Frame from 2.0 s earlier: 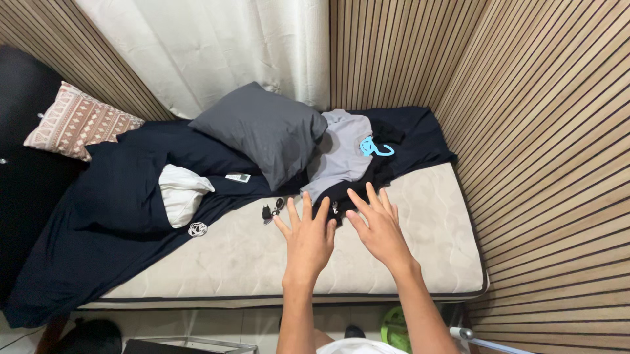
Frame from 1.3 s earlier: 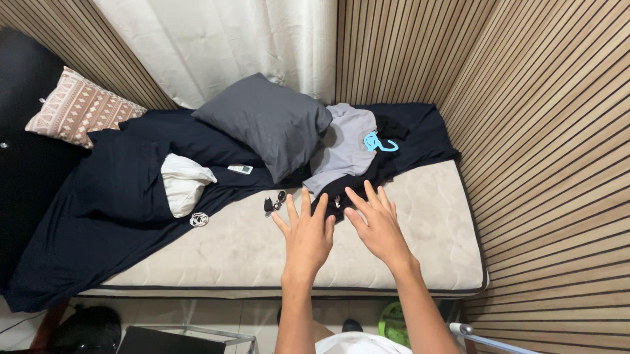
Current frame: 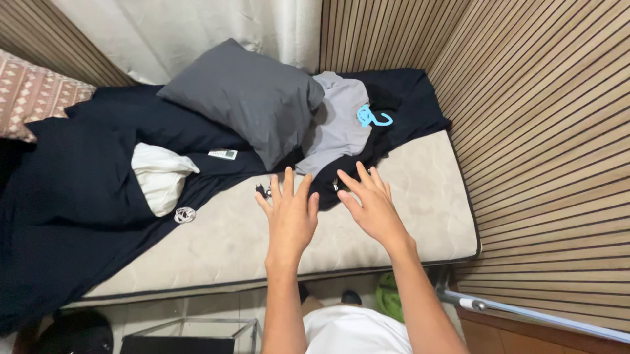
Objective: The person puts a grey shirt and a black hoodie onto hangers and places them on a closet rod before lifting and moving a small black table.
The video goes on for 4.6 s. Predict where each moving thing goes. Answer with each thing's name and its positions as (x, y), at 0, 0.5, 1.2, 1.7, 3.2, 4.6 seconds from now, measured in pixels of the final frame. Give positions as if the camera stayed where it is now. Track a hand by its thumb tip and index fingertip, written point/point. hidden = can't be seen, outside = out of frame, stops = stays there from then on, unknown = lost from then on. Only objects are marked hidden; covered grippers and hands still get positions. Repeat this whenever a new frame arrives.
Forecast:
grey shirt on a blue hanger: (337, 123) (337, 123) (337, 123) (337, 123) (340, 123) (338, 105)
left hand: (315, 197)/(309, 176) (319, 171)/(315, 152) (347, 117)/(343, 101) (361, 120)/(355, 103) (363, 135)/(365, 122) (340, 114)/(340, 105)
right hand: (341, 196)/(339, 173) (343, 173)/(342, 155) (362, 111)/(363, 97) (373, 112)/(371, 112) (375, 126)/(369, 130) (358, 107)/(352, 108)

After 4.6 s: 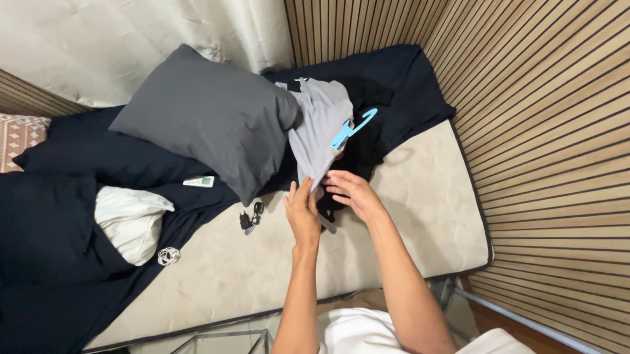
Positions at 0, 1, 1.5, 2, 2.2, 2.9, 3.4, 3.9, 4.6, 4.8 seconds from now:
grey shirt on a blue hanger: (318, 133) (283, 201) (227, 239) (197, 263) (185, 259) (184, 253) (162, 261) (125, 250) (167, 293) (157, 322)
left hand: (312, 191)/(311, 179) (207, 281)/(206, 265) (92, 352)/(102, 333) outside outside outside outside (153, 326)/(113, 330) outside outside
right hand: (335, 178)/(328, 174) (301, 218)/(312, 183) (235, 241)/(216, 210) (181, 257)/(158, 246) (144, 256)/(113, 250) (110, 241)/(82, 246) (104, 290)/(89, 272) (107, 318)/(98, 310) (85, 327)/(68, 324) outside

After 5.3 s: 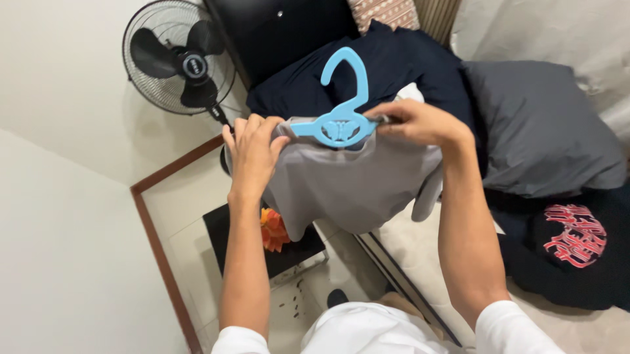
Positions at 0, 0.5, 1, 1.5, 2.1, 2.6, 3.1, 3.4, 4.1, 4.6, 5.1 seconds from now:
grey shirt on a blue hanger: (340, 175) (298, 161) (303, 141) (292, 165) (225, 225) (126, 265) (51, 306) (18, 313) outside outside outside
left hand: (286, 140)/(283, 124) (238, 139)/(226, 126) (238, 138)/(225, 126) (217, 169)/(201, 159) (138, 240)/(109, 235) (22, 289)/outside outside outside outside outside outside
right hand: (378, 133)/(362, 119) (358, 91)/(353, 66) (357, 62)/(347, 33) (316, 68)/(300, 42) (228, 120)/(209, 102) (134, 161)/(116, 144) (73, 194)/(40, 187) (34, 197)/(9, 196) outside outside outside

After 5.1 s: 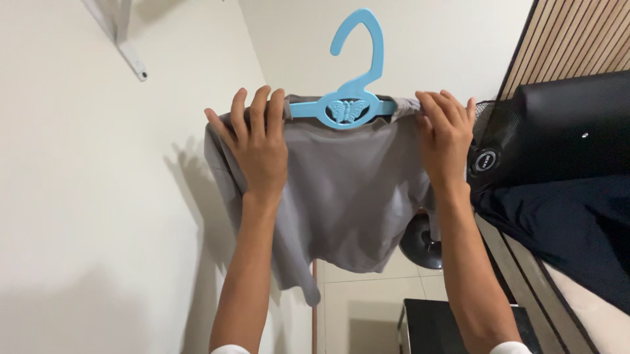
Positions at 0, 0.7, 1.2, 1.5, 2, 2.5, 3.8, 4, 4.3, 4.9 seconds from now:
grey shirt on a blue hanger: (345, 185) (329, 115) (329, 55) (316, 39) (300, 18) (300, 16) (299, 27) (304, 20) (309, 13) (309, 6)
left hand: (276, 109)/(280, 92) (281, 53)/(281, 28) outside outside outside outside outside outside outside outside
right hand: (421, 112)/(419, 93) (392, 60)/(391, 41) (377, 4)/outside outside outside outside outside outside outside outside

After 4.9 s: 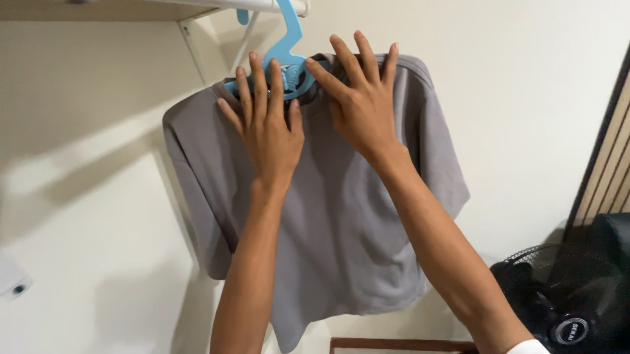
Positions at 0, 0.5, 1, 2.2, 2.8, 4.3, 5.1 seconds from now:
grey shirt on a blue hanger: (320, 192) (321, 182) (318, 175) (323, 181) stops
left hand: (296, 102)/(274, 61) (300, 91)/(280, 52) (301, 87)/(283, 50) (307, 141)/(294, 105) (348, 268)/(332, 232) outside unknown
right hand: (337, 90)/(308, 62) (325, 84)/(309, 52) (330, 86)/(312, 52) (344, 141)/(329, 110) (383, 257)/(378, 224) outside unknown

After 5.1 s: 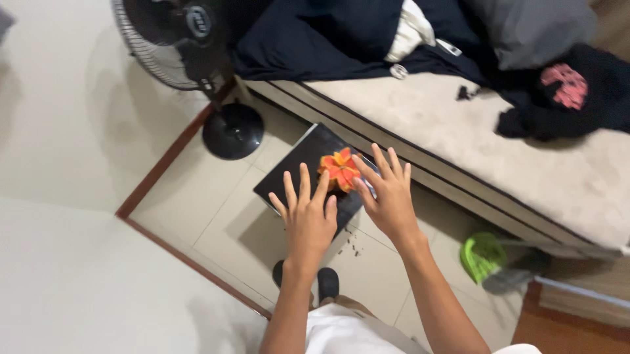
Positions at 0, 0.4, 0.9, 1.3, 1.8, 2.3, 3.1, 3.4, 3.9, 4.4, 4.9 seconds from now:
left hand: (335, 200)/(326, 172) (379, 198)/(377, 169) (415, 205)/(419, 180) (461, 210)/(470, 188) (574, 188)/(586, 165) outside outside outside (624, 48)/(617, 61) (579, 72)/(561, 81) (570, 81)/(554, 86)
right hand: (354, 184)/(352, 159) (401, 188)/(409, 164) (441, 196)/(453, 176) (498, 204)/(512, 188) (623, 176)/outside outside outside outside outside outside/(618, 109) (614, 104)/(599, 115)

